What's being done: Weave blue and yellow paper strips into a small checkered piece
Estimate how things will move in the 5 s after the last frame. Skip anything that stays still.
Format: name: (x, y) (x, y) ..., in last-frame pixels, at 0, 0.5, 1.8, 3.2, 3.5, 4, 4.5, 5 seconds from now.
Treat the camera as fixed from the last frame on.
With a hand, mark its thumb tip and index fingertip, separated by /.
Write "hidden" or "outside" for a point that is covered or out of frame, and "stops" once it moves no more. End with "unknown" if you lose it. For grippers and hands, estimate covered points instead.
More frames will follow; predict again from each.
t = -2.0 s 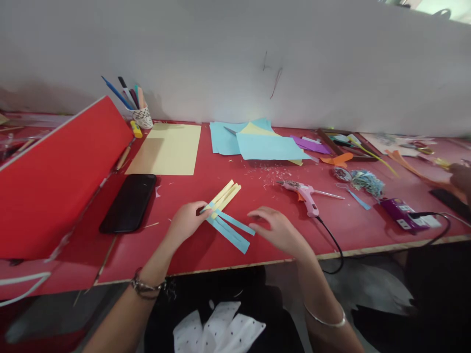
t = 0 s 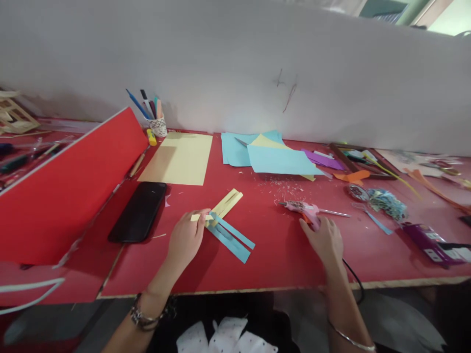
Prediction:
woven blue and yellow paper strips: (219, 222) (227, 228) (229, 212) stops
pink hot glue gun: (307, 211) (306, 210) (266, 178) (250, 188) (252, 186) (257, 185) (266, 183) (274, 183)
left hand: (202, 214)/(209, 212) (222, 221)/(225, 215) (222, 203)/(220, 209) (204, 208)/(220, 205) (204, 208)/(221, 205) (206, 207)/(220, 206) stops
right hand: (303, 217)/(309, 219) (302, 220)/(308, 218) (264, 192)/(268, 188) (256, 200)/(255, 192) (260, 197)/(256, 189) (265, 194)/(262, 189) (275, 193)/(272, 186) (283, 194)/(280, 186)

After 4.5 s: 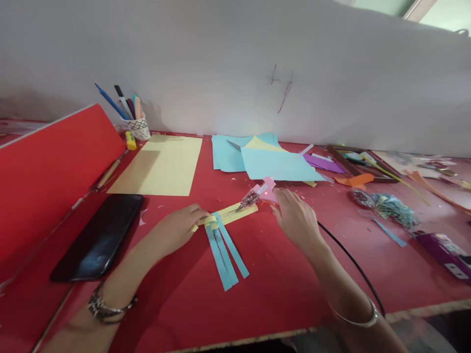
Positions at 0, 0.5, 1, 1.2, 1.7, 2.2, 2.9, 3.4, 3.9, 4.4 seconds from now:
pink hot glue gun: (263, 192) (272, 192) (283, 188) (290, 185) (296, 193) (305, 198) stops
left hand: (193, 222)/(209, 220) (193, 221)/(208, 219) (192, 222)/(208, 220) (193, 221)/(208, 220) (195, 221)/(208, 220) (202, 219)/(210, 220) (209, 219)/(209, 222) (214, 220)/(213, 217) (221, 228)/(225, 203) (214, 224)/(217, 217)
right hand: (275, 204)/(270, 195) (283, 204)/(280, 194) (291, 201)/(289, 195) (295, 198)/(296, 193) (286, 196)/(288, 198) (254, 210)/(256, 212) (260, 215)/(267, 223) (261, 216)/(268, 223) (233, 229)/(234, 215) (251, 205)/(248, 205)

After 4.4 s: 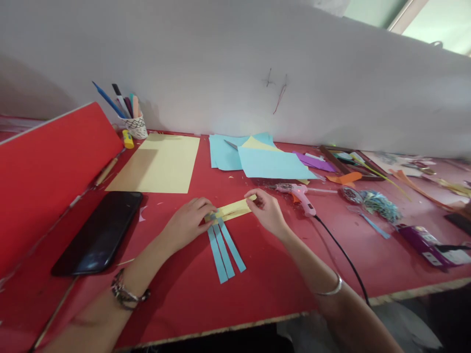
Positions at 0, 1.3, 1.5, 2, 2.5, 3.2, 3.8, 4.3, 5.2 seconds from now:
woven blue and yellow paper strips: (222, 224) (222, 225) (222, 225) (222, 224) (222, 224) (222, 224) (222, 224) (221, 223) (225, 234)
left hand: (213, 220)/(216, 213) (214, 216)/(218, 218) (215, 217)/(218, 219) (216, 219)/(218, 221) (214, 219)/(219, 221) (215, 218)/(219, 220) (217, 219)/(218, 220) (215, 221)/(219, 211) (222, 219)/(222, 197)
right hand: (249, 201)/(246, 201) (253, 204)/(245, 204) (253, 204)/(246, 204) (251, 203)/(244, 202) (234, 218)/(235, 213) (239, 216)/(238, 214) (245, 211)/(244, 212) (247, 213)/(242, 213) (242, 210)/(247, 194)

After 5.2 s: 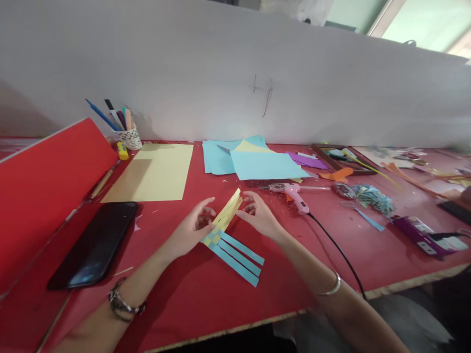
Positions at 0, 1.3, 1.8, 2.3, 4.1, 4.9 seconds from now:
woven blue and yellow paper strips: (220, 237) (218, 246) (221, 232) (222, 230) (225, 232) (209, 211)
light blue paper sheet: (266, 166) (266, 166) (266, 166) (266, 166) (265, 156) (272, 156)
yellow paper sheet: (248, 147) (248, 147) (248, 147) (248, 147) (249, 144) (267, 162)
left hand: (215, 223)/(215, 200) (225, 227)/(225, 223) (225, 233)/(222, 236) (222, 228)/(217, 233) (213, 228)/(215, 236) (208, 207)/(199, 217)
right hand: (235, 212)/(240, 196) (225, 220)/(228, 222) (233, 208)/(234, 212) (227, 219)/(227, 224) (254, 175)/(246, 171) unknown

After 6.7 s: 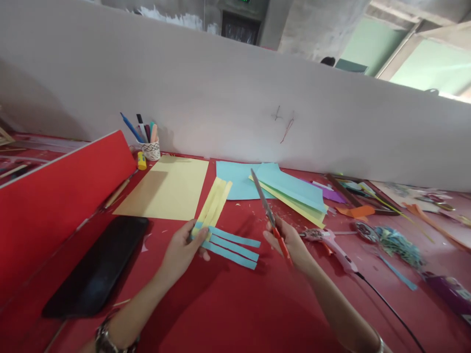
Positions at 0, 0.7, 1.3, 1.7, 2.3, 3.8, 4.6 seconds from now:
woven blue and yellow paper strips: (208, 234) (203, 228) (201, 229) (199, 229) (201, 231) (204, 235) (205, 236)
scissors with red and yellow handles: (269, 214) (251, 244) (248, 246) (249, 242) (249, 245) (250, 247) (251, 250)
left hand: (212, 226)/(206, 235) (203, 222)/(202, 231) (202, 224)/(200, 230) (198, 223)/(197, 229) (203, 226)/(201, 232) (204, 228)/(203, 233) (207, 229)/(202, 235)
right hand: (260, 234)/(273, 236) (252, 259)/(256, 249) (251, 263)/(254, 249) (253, 257)/(257, 245) (251, 258)/(256, 248) (248, 262)/(259, 256) (249, 270)/(263, 262)

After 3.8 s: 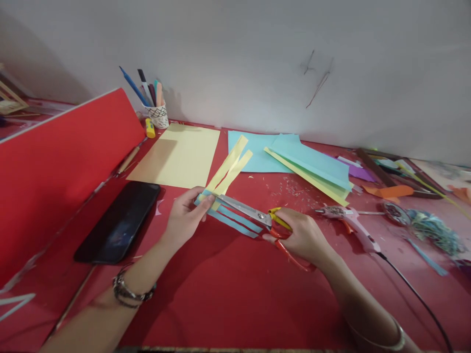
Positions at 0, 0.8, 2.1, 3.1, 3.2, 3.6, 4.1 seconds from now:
woven blue and yellow paper strips: (215, 203) (216, 204) (221, 207) (226, 227) (225, 227) stops
scissors with red and yellow handles: (263, 219) (264, 222) hidden (244, 181) (244, 181) (250, 159) (200, 130)
left hand: (215, 196)/(214, 201) (218, 197)/(213, 203) (219, 196)/(216, 205) (216, 215)/(212, 222) (215, 215)/(211, 221) (215, 211)/(211, 220) (214, 210)/(211, 217)

